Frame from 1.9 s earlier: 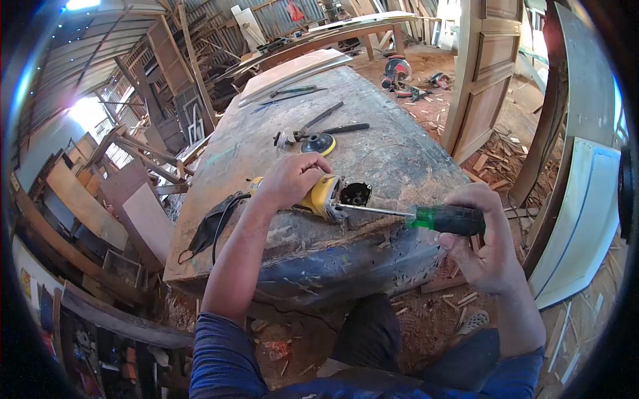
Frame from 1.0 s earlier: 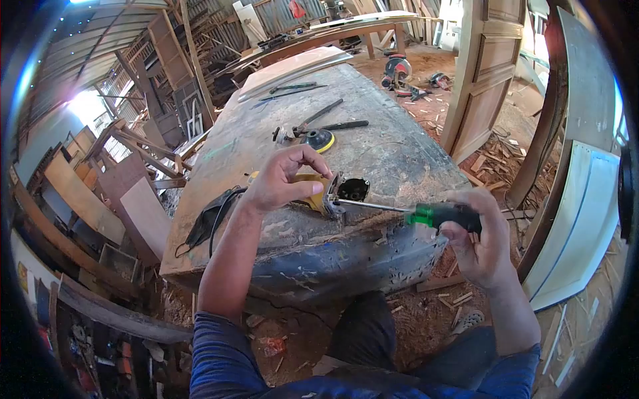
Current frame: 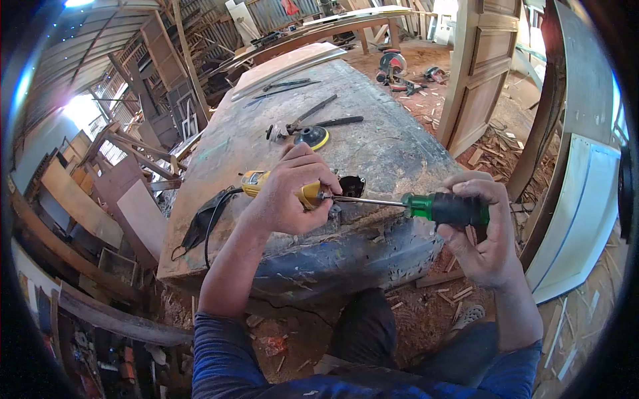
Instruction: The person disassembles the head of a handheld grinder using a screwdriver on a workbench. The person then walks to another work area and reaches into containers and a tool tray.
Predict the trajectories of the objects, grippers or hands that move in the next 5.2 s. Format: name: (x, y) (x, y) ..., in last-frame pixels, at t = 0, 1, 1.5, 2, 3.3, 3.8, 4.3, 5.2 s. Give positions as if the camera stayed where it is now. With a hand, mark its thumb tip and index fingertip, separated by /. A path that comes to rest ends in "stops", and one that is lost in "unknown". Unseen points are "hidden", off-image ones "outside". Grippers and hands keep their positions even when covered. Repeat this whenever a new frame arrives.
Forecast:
green and black screwdriver: (416, 205) (468, 162) (437, 177) (420, 176) (421, 178) (411, 225) (409, 224) (414, 210)
left hand: (322, 202)/(332, 192) (334, 208)/(332, 197) (298, 150)/(298, 146) (318, 163)/(312, 169) (317, 166)/(322, 168) (315, 178)/(322, 174) (317, 175)/(326, 171) (313, 172)/(322, 167)
right hand: (441, 224)/(461, 178) (496, 186)/(506, 163) (464, 193)/(472, 172) (447, 189)/(453, 169) (435, 186)/(437, 166) (420, 226)/(408, 225) (415, 240)/(404, 213) (435, 209)/(425, 193)

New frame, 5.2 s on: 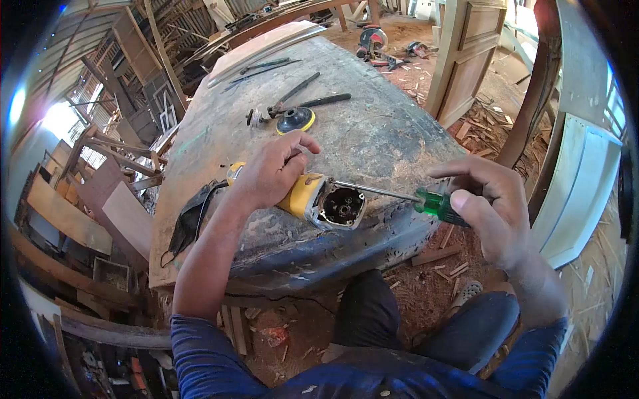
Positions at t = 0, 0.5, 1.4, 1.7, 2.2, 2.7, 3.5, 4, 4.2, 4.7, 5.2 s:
right hand: (448, 200)/(436, 181) (451, 207)/(467, 178) (454, 224)/(464, 196) (450, 237)/(464, 210) (454, 227)/(468, 205) (453, 217)/(468, 188) (455, 220)/(466, 191) (454, 229)/(468, 200) (455, 219)/(466, 190) (457, 226)/(466, 191) (460, 210)/(466, 182)

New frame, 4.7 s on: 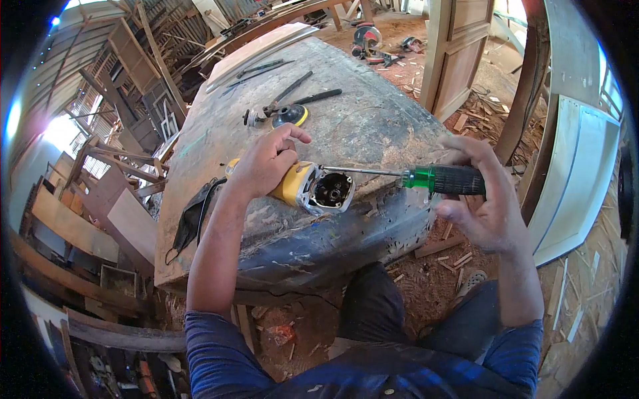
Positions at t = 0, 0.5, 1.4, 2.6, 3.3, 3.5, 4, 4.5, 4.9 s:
green and black screwdriver: (412, 177) (413, 172) (414, 172) (415, 172) (416, 171) (416, 170) (417, 170) (424, 168) (434, 160)
left hand: (292, 155)/(304, 143) (293, 155)/(304, 142) (292, 154)/(304, 142) (291, 155)/(303, 143) (291, 156)/(304, 144) (291, 155)/(303, 142) (300, 149)/(305, 140) (323, 170)/(335, 150) (320, 169)/(337, 152)
right hand: (442, 201)/(447, 164) (443, 184)/(449, 159) (446, 187)/(453, 164) (445, 189)/(452, 162) (447, 190)/(455, 160) (450, 182)/(456, 158) (447, 180)/(456, 128) (445, 183)/(450, 132) (462, 176)/(463, 145)

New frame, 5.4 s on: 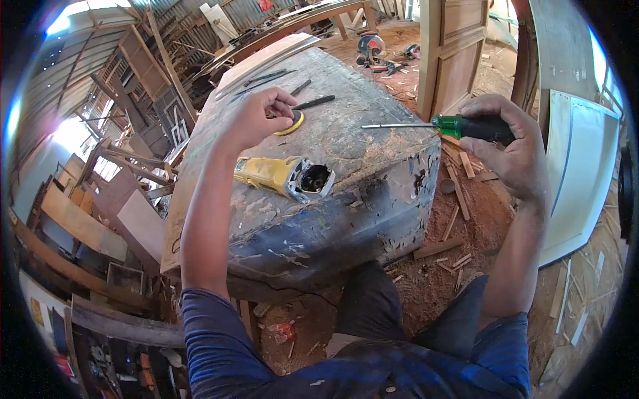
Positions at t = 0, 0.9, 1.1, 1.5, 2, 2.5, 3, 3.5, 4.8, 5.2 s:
green and black screwdriver: (444, 126) (430, 136) (429, 135) (423, 144) (421, 144) (420, 148) (415, 150) (388, 146) (379, 152) (382, 154)
yellow angle grinder: (280, 175) (275, 175) (275, 174) (280, 174) (283, 173) (285, 173) (292, 157) stops
left hand: (290, 123)/(294, 107) (252, 198)/(268, 154) (252, 200)/(268, 153) (255, 200)/(275, 149) (273, 196)/(290, 151) (272, 161)/(276, 148) (298, 115)/(291, 136) (306, 114)/(297, 130) (298, 129)/(293, 137) (297, 126)/(293, 134)
right hand: (468, 144)/(469, 113) (456, 151)/(458, 122) (454, 151)/(456, 123) (450, 158)/(450, 129) (447, 160)/(449, 129) (445, 164)/(447, 133) (443, 162)/(444, 133) (408, 160)/(410, 135) (393, 171)/(395, 143) (390, 172)/(383, 145)

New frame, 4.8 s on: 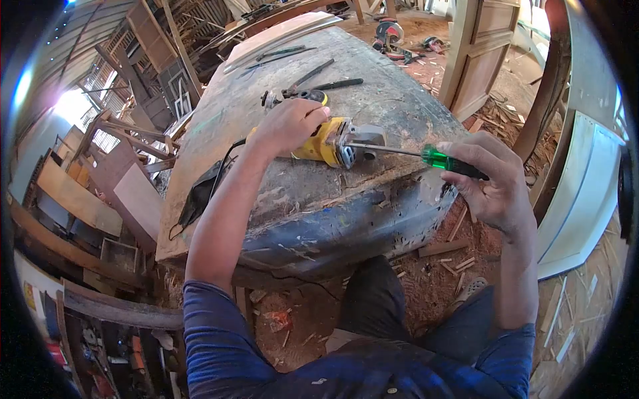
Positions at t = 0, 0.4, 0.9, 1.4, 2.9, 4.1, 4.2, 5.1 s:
green and black screwdriver: (430, 156) (428, 156) (430, 151) (432, 152) (439, 154) (439, 155) (441, 151) (445, 147)
left hand: (327, 112)/(317, 121) (326, 109)/(318, 117) (324, 111)/(320, 117) (324, 110)/(317, 115) (320, 114)/(317, 119) (338, 151)/(344, 138) (343, 155)/(352, 141) (348, 153)/(358, 143)
right hand: (443, 179)/(449, 149) (436, 178)/(430, 146) (468, 134)/(463, 135) (465, 160)/(475, 151) (468, 171)/(481, 123) (466, 154)/(474, 129) (471, 160)/(479, 124) (483, 157)/(487, 116)

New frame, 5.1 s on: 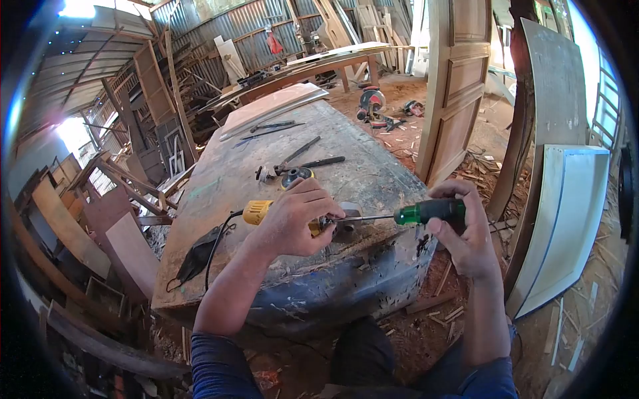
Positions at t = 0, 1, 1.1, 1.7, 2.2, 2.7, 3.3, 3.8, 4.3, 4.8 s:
green and black screwdriver: (404, 215) (408, 214) (421, 207) (438, 194) (428, 208) (403, 217) (404, 217) (402, 226) (402, 223) (398, 252)
yellow angle grinder: (313, 225) (313, 225) (313, 225) (313, 225) (313, 216) (312, 209) (312, 209) (314, 211) stops
left hand: (330, 226)/(338, 218) (327, 225)/(328, 218) (329, 224)/(328, 217) (302, 183)/(301, 179) (304, 203)/(293, 205) (302, 175)/(288, 196) (302, 176)/(292, 191) (305, 184)/(293, 197) stops
right hand: (434, 219)/(440, 185) (434, 228)/(438, 203) (447, 220)/(453, 195) (463, 204)/(469, 187) (452, 212)/(456, 194) (424, 220)/(427, 204) (423, 212)/(425, 203) (423, 210)/(428, 225) (423, 215)/(427, 212) (404, 250)/(405, 257)

